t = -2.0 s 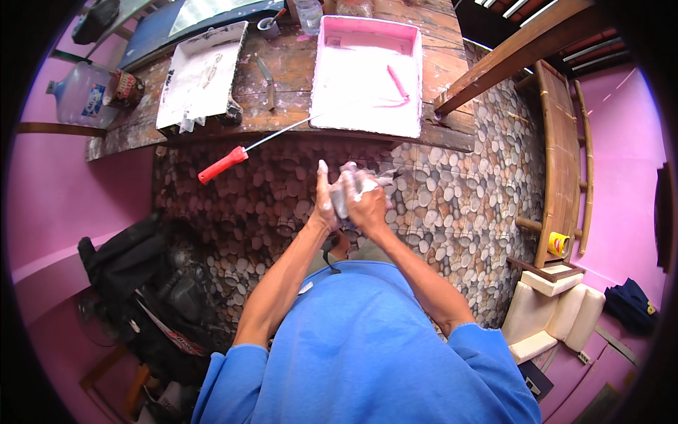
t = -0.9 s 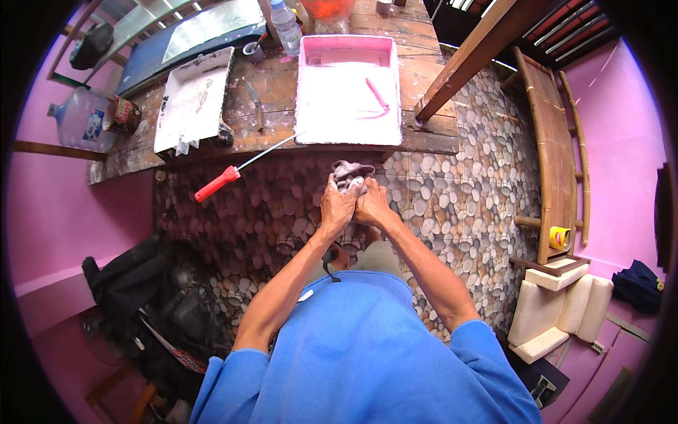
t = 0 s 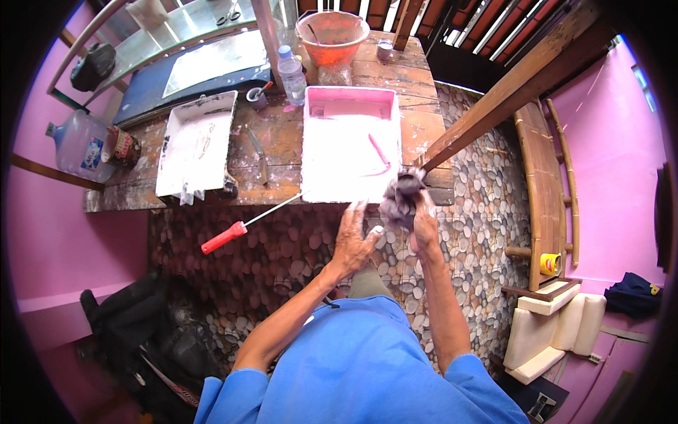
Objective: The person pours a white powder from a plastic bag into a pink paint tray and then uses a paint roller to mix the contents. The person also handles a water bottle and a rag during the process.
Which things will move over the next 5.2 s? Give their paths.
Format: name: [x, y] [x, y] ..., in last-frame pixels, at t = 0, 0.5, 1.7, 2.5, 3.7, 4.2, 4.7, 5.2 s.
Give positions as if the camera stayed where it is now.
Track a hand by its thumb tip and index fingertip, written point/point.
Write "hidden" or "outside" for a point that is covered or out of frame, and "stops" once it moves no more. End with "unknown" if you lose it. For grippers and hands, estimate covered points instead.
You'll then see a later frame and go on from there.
grey cloth rag: [403, 197] [426, 65] [402, 74] stops
small clear water bottle: [292, 77] [292, 77] [332, 109] [349, 183] [381, 146] [391, 146] [387, 141] [308, 157]
blue bottle cap: [285, 51] [285, 51] [304, 74] [334, 157] [242, 227] [244, 226] [248, 204] [261, 132]
left hand: [377, 230]/[366, 200] [277, 94]/[272, 91] [318, 87]/[297, 74] [329, 170]/[331, 155] [251, 233]/[241, 228] [254, 234]/[244, 228] [257, 211]/[248, 204] [266, 137]/[263, 134]
right hand: [414, 193]/[406, 182] [420, 57]/[440, 69] [310, 136]/[322, 109] [331, 201]/[344, 171] [368, 153]/[383, 138] [380, 147]/[395, 141] [372, 142]/[388, 134] [303, 172]/[304, 142]

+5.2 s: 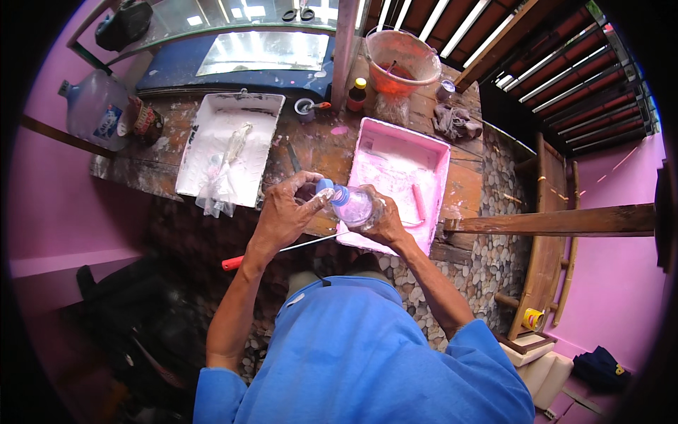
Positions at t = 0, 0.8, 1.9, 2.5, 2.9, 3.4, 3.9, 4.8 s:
small clear water bottle: [356, 207] [311, 162] [317, 135] stops
blue bottle cap: [324, 188] [296, 149] [314, 112] stops
metal putty knife: hidden hidden hidden [185, 192] [288, 204] [416, 203] [431, 190] [410, 183]
red-handled paint roller: [333, 235] [333, 235] [333, 235] [333, 235] [333, 235] [340, 233] [343, 236] [353, 245]
left hand: [328, 194]/[321, 184] [295, 159]/[301, 139] [203, 206]/[209, 213] [182, 215]/[185, 211] [267, 253]/[273, 250] [339, 230]/[319, 222] [350, 233]/[340, 239] [365, 239]/[347, 250]
right hand: [349, 223]/[356, 191] [301, 174]/[311, 149] [333, 216]/[339, 206] [326, 254]/[328, 244] [292, 251]/[292, 239] [415, 229]/[419, 221] [431, 206]/[436, 197] [414, 192]/[417, 185]

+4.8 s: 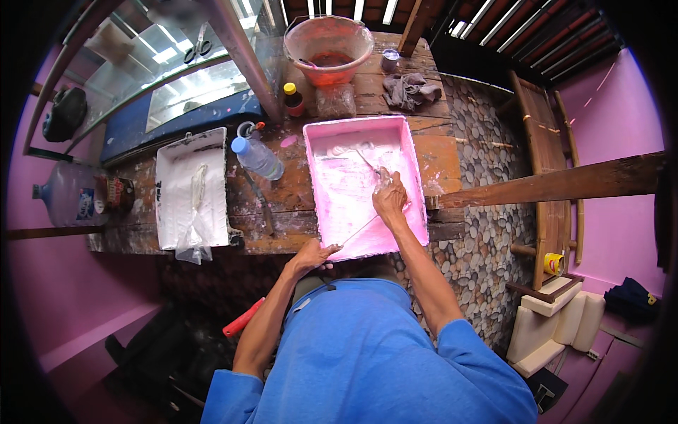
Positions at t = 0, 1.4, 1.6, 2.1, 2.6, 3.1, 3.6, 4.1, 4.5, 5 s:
metal putty knife: [375, 171] [398, 166] [382, 166] [368, 172] [396, 166] [366, 172] [352, 166] [378, 162] [373, 166] [401, 168]
right hand: [381, 180]/[383, 170] [394, 177]/[398, 170] [389, 182]/[393, 173] [385, 184]/[389, 172] [396, 180]/[400, 172] [370, 186]/[375, 175] [353, 179]/[358, 170] [375, 176]/[381, 169] [381, 180]/[386, 173] [392, 178]/[402, 181]

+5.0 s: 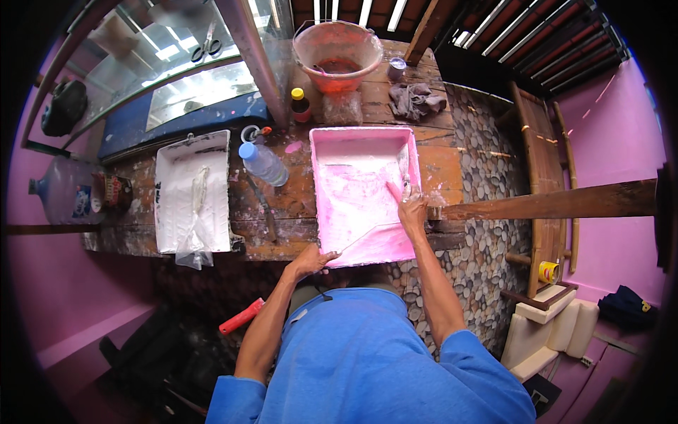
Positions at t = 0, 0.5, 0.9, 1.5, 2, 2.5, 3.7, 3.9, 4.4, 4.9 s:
metal putty knife: [406, 178] [388, 177] [365, 176] [350, 171] [347, 171] [342, 177] [410, 171] [409, 152] [370, 156] [342, 168]
right hand: [397, 188]/[406, 191] [388, 191]/[387, 192] [370, 185]/[369, 195] [353, 184]/[355, 185] [351, 188]/[357, 184] [348, 190]/[349, 193] [415, 178]/[422, 176] [412, 158]/[419, 158] [377, 162]/[379, 165] [351, 171]/[353, 170]

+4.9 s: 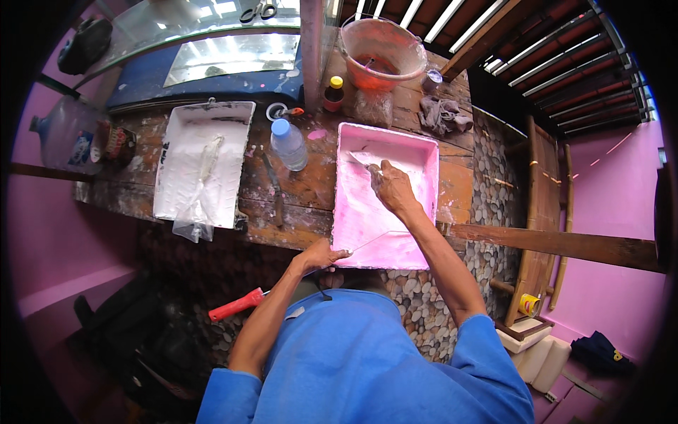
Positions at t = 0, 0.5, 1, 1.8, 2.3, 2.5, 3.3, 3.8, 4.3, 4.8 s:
metal putty knife: [366, 165] [383, 163] [400, 178] [415, 188] [414, 189] [414, 185] [409, 186] [416, 193] [396, 184] [378, 169]
right hand: [374, 171]/[376, 170] [390, 173]/[389, 167] [410, 194]/[412, 185] [420, 205]/[426, 197] [419, 203]/[421, 199] [416, 200]/[418, 198] [417, 202]/[412, 208] [417, 203]/[413, 208] [402, 196]/[397, 200] [391, 179]/[390, 184]

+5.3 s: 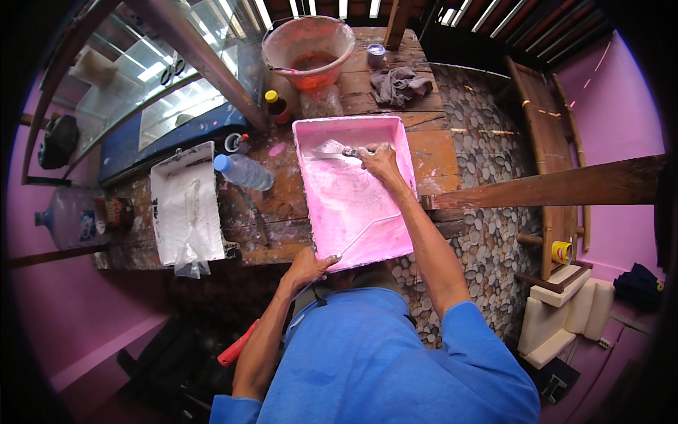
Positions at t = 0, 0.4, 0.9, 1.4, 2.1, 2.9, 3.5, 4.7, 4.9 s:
metal putty knife: [343, 152] [364, 142] [377, 136] [404, 164] [369, 166] [389, 163] [389, 172] [328, 175] [345, 172]
right hand: [358, 150]/[361, 156] [381, 139]/[386, 143] [387, 130]/[395, 136] [410, 176]/[413, 175] [386, 178]/[384, 182] [396, 175]/[398, 174] [394, 180]/[398, 178] [339, 185]/[342, 182] [351, 186]/[354, 182]

